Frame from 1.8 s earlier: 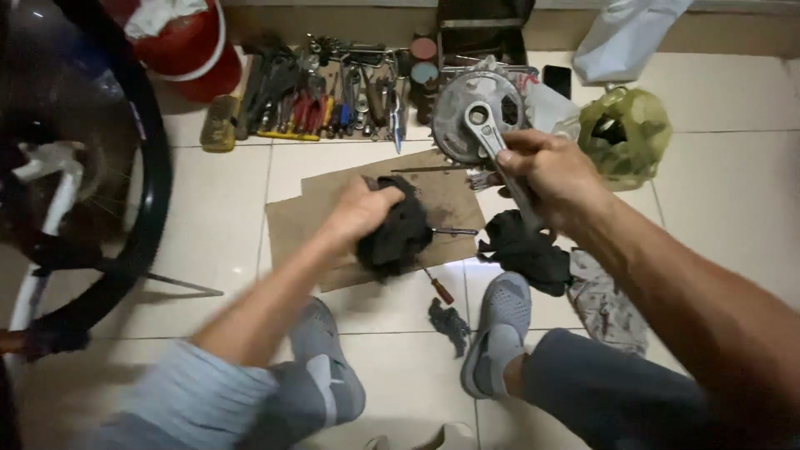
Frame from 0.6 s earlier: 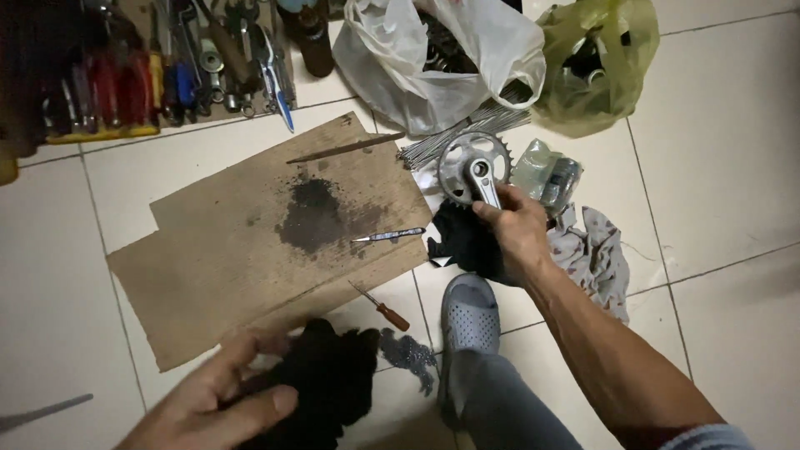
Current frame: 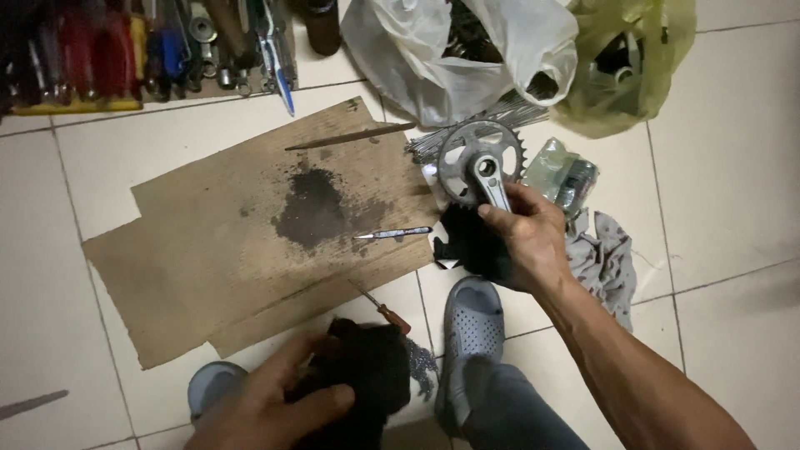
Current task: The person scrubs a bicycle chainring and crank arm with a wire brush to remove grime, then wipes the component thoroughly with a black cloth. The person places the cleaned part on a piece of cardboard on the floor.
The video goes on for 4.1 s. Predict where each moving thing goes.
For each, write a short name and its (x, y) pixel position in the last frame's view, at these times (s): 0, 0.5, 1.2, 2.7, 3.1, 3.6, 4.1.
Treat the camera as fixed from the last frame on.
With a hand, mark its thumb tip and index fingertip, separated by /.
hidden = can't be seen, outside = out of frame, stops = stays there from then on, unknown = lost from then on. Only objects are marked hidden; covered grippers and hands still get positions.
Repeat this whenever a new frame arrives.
silver chainring with crank arm: (482, 169) (403, 192) (327, 239) (311, 234) (352, 198) (316, 225) (343, 199)
black wiping cloth: (360, 379) (302, 247) (269, 262) (264, 269) (244, 271) (280, 263) (284, 249)
left hand: (352, 377)/(353, 346) (292, 263)/(273, 246) (257, 288)/(226, 281) (286, 300)/(238, 298) (211, 304)/(212, 283) (280, 300)/(247, 281) (269, 302)/(243, 263)
right hand: (482, 209)/(493, 186) (399, 243)/(415, 215) (346, 289)/(352, 263) (328, 298)/(336, 287) (350, 259)/(364, 247) (318, 295)/(334, 280) (341, 264)/(361, 246)

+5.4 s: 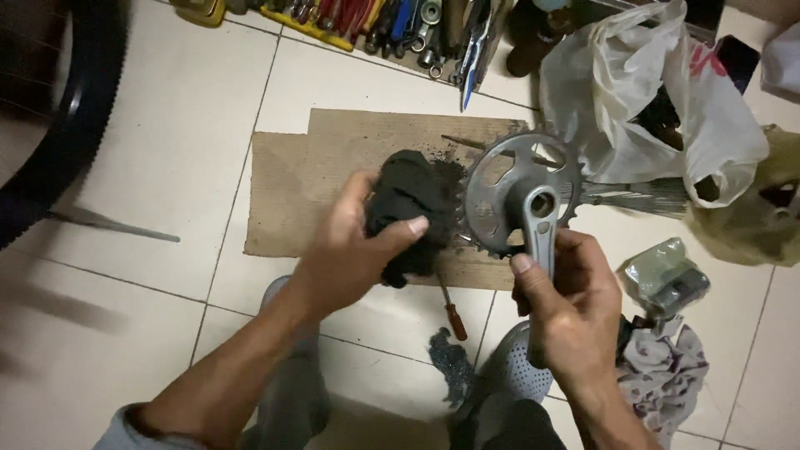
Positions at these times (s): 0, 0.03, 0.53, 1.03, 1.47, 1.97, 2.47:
silver chainring with crank arm: (529, 207) (527, 208) (519, 228) (545, 237) (481, 239) (356, 144) (219, 99)
black wiping cloth: (408, 212) (414, 212) (394, 243) (448, 334) (378, 308) stops
left hand: (421, 221)/(406, 194) (427, 222)/(411, 193) (397, 269)/(398, 234) (444, 358)/(436, 314) (469, 341)/(456, 348) (358, 215)/(350, 230) (241, 156)/(235, 166)
right hand: (518, 260)/(535, 243) (514, 264)/(531, 247) (519, 278)/(532, 251) (534, 264)/(538, 264) (472, 266)/(487, 263) (449, 282)/(443, 278) (491, 324)/(492, 306)

